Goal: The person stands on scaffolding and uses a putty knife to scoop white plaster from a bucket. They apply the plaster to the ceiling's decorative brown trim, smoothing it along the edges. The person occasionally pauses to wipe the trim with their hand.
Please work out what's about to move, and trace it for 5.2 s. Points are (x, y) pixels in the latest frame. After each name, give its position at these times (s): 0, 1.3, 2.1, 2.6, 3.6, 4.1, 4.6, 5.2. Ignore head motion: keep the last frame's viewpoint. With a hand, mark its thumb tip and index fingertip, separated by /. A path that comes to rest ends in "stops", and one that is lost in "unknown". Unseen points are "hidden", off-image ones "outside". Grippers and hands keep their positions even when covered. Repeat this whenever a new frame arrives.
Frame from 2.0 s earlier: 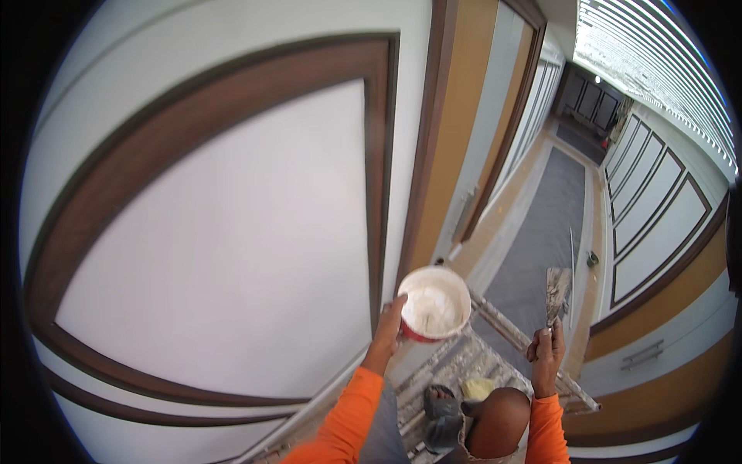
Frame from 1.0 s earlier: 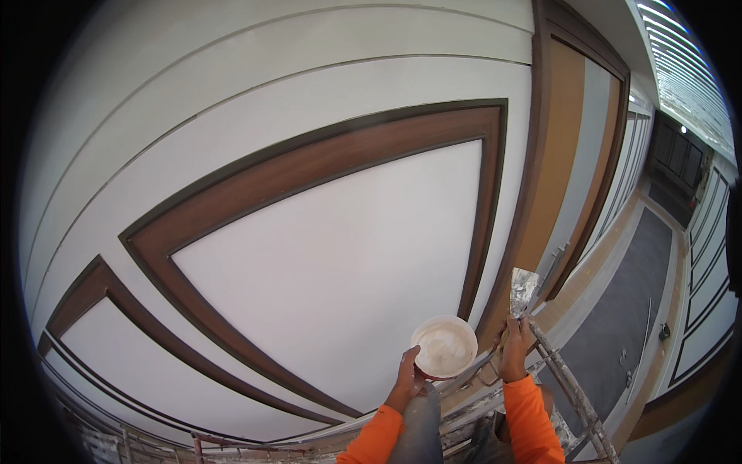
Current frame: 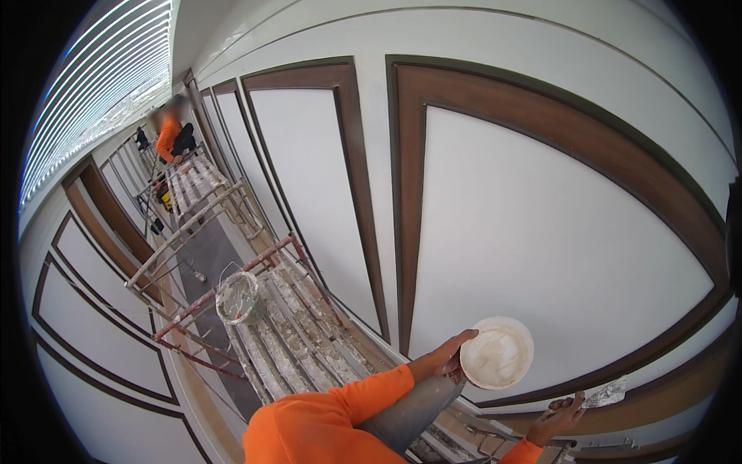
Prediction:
red and white plaster tub: (496, 353) (480, 354) (457, 368) (451, 349) (501, 341) (507, 350) stops
metal putty knife: (596, 398) (591, 369) (532, 338) (530, 339) (564, 363) (579, 376) (584, 384) (577, 381)
left hand: (478, 331)/(486, 343) (455, 331)/(460, 339) (420, 353)/(428, 355) (409, 336)/(423, 330) (477, 317)/(481, 322) (491, 329)/(490, 326) stops
right hand: (585, 392)/(578, 398) (581, 366)/(581, 361) (523, 343)/(521, 335) (521, 345)/(519, 336) (555, 364)/(556, 356) (567, 372)/(567, 363) (573, 379)/(573, 370) (570, 379)/(571, 371)

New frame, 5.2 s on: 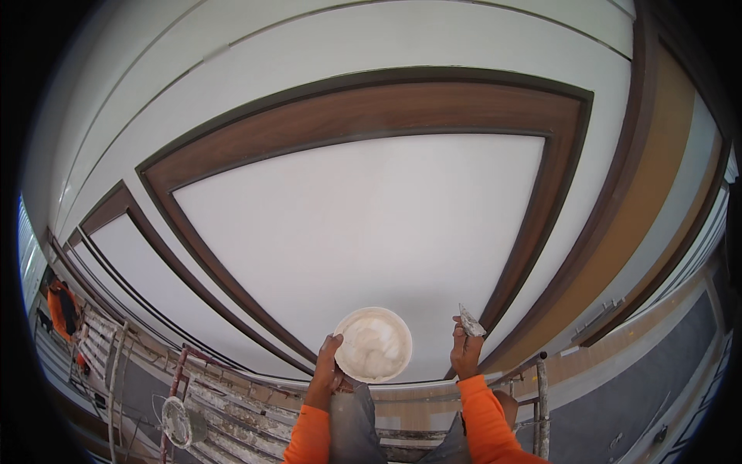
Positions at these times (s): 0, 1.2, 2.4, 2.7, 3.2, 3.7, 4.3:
metal putty knife: (468, 324) (453, 317) (475, 312) (480, 309) (492, 307) stops
right hand: (457, 328)/(455, 319) (450, 325)/(453, 317) (456, 317)/(462, 310) (459, 315)/(463, 308) (469, 313)/(471, 308) stops

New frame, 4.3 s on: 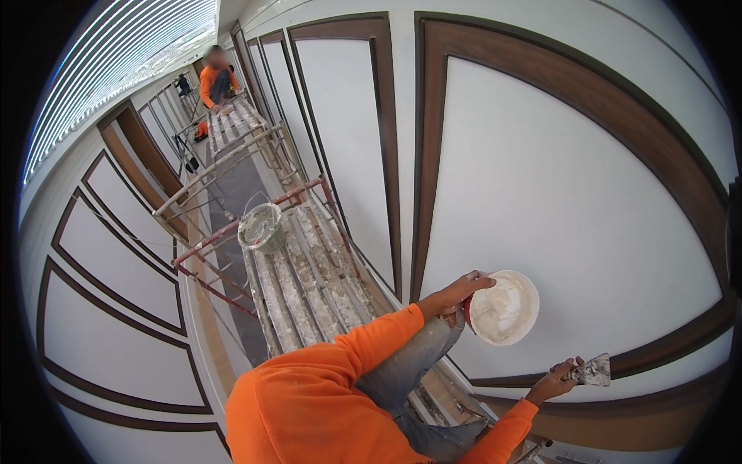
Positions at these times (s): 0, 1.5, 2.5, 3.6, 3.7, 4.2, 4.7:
metal putty knife: (587, 372) (581, 366) (582, 365) (582, 362) (580, 361) (537, 327) (545, 329)
left hand: (494, 280)/(492, 281) (491, 278)/(490, 279) (490, 278)/(490, 278) (488, 277)/(489, 275) (487, 276)/(489, 275) (487, 274)/(492, 281) (473, 277)/(462, 259)
right hand: (573, 360)/(577, 357) (567, 356)/(572, 353) (567, 356)/(572, 352) (568, 353)/(570, 350) (566, 352)/(568, 348) (525, 333)/(531, 322) (532, 332)/(517, 331)

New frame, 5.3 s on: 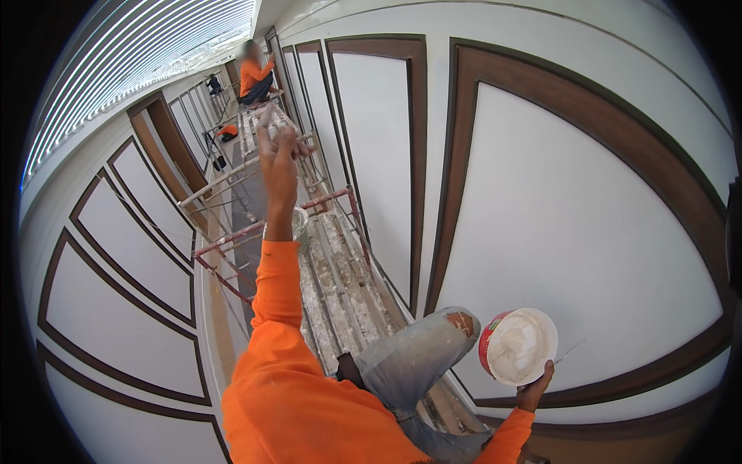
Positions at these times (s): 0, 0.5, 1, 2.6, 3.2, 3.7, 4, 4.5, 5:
left hand: (292, 132)/(278, 112) (388, 308)/(390, 311) (401, 317)/(403, 313) (436, 336)/(425, 318) (426, 333)/(420, 319) (425, 360)/(417, 318) (421, 356)/(417, 317) (422, 353)/(414, 314) (410, 355)/(406, 315)
right hand: (552, 360)/(536, 352) (560, 369)/(550, 355) (563, 369)/(553, 355) (563, 368)/(552, 354) (561, 362)/(548, 351) (560, 356)/(548, 344) (560, 358)/(549, 348) (560, 357)/(546, 347) (556, 345)/(542, 333)

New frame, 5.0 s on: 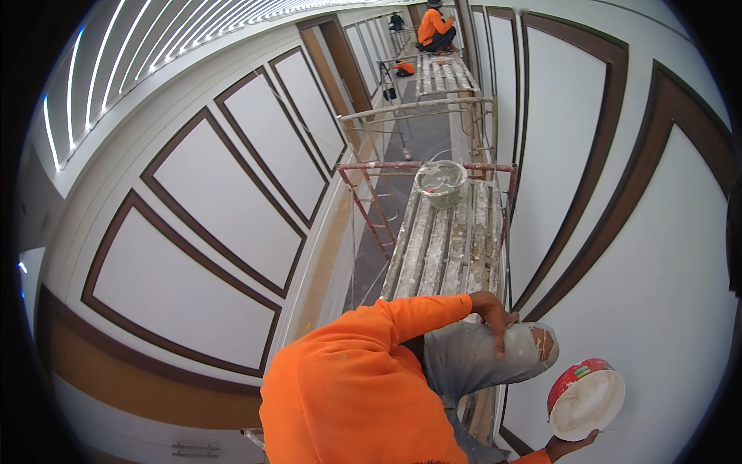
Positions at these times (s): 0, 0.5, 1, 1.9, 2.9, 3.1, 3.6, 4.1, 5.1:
red and white plaster tub: (586, 400) (576, 364) (566, 389) (553, 440) outside outside outside hidden hidden
metal putty knife: hidden hidden (608, 402) outside outside outside outside hidden hidden
left hand: (495, 357)/(513, 318) (457, 348)/(465, 304) (479, 350)/(490, 306) unknown
right hand: (598, 432)/(597, 413) (597, 389)/(591, 372) (593, 410)/(586, 390) outside/(564, 454) outside outside outside unknown

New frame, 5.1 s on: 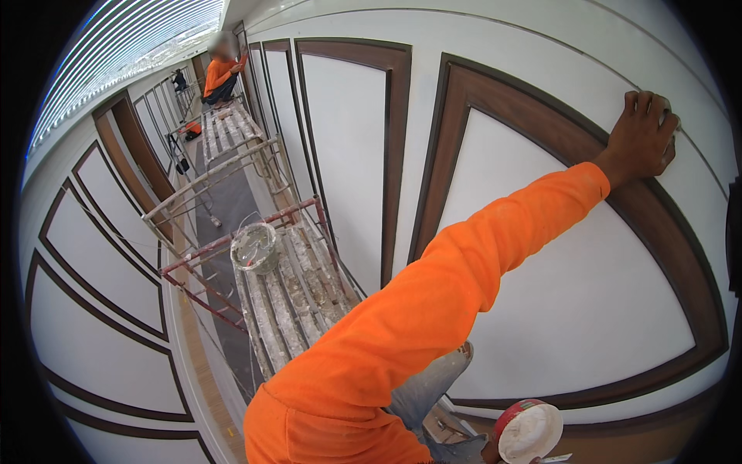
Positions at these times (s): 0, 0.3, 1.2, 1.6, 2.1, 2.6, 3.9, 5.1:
red and white plaster tub: hidden hidden hidden hidden (523, 438) (522, 437) (517, 435) (511, 463)
left hand: (668, 139)/(669, 125) (668, 142)/(669, 125) (667, 140)/(670, 121) (659, 134)/(665, 119) (586, 79)/(590, 59) (550, 61)/(547, 40) (682, 158)/(694, 148) (676, 167)/(675, 152)

